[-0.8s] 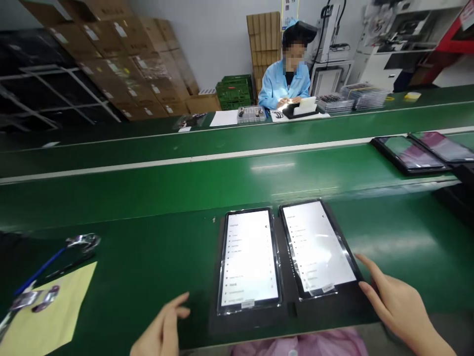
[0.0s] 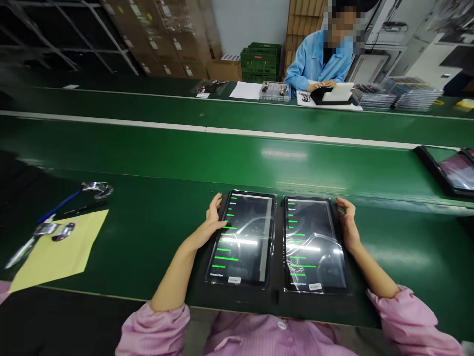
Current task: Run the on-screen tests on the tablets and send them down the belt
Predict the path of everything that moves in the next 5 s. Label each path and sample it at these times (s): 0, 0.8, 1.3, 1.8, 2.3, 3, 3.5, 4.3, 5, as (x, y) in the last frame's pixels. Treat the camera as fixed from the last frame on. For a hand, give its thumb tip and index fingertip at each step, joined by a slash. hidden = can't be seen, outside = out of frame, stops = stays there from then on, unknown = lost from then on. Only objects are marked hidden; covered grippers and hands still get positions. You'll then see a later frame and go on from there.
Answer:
right hand: (350, 214)/(336, 198) (360, 246)/(328, 237) (346, 241)/(324, 233) (317, 243)/(303, 237) (315, 218)/(298, 215) (333, 202)/(313, 200) (337, 184)/(317, 195) (314, 182)/(311, 199) (316, 196)/(320, 197)

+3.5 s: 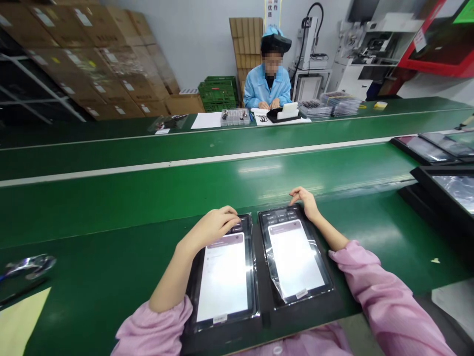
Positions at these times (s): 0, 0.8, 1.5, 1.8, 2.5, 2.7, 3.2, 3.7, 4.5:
left hand: (237, 217)/(240, 225) (250, 216)/(248, 220) (238, 217)/(239, 205) (240, 219)/(240, 205) (240, 219)/(239, 208) (239, 218)/(238, 208) (236, 239)/(244, 210) (240, 240)/(248, 209) (208, 241)/(219, 215)
right hand: (299, 190)/(289, 203) (283, 192)/(285, 208) (285, 205)/(290, 205) (290, 211)/(289, 205) (291, 212)/(287, 205) (289, 212)/(288, 205) (288, 229)/(282, 208) (292, 219)/(292, 195) (300, 232)/(298, 200)

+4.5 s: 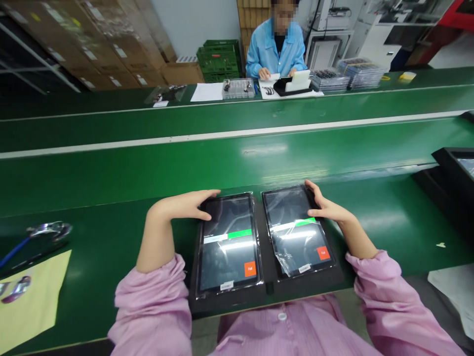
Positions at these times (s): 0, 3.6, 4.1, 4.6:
left hand: (212, 216)/(222, 192) (206, 188)/(214, 195) (205, 180)/(207, 186) (205, 180)/(204, 185)

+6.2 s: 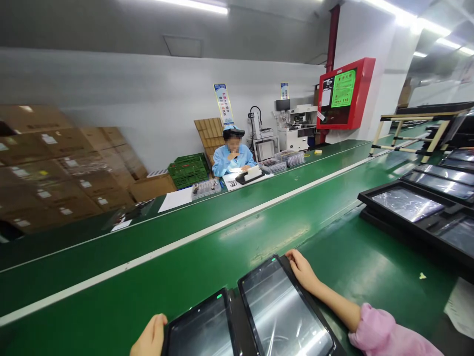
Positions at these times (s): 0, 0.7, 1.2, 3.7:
left hand: (158, 319)/(165, 328) (160, 319)/(166, 331) (160, 322)/(166, 331) outside
right hand: (292, 262)/(286, 259) (292, 262)/(287, 260) (292, 262)/(289, 259) (253, 291)/(251, 277)

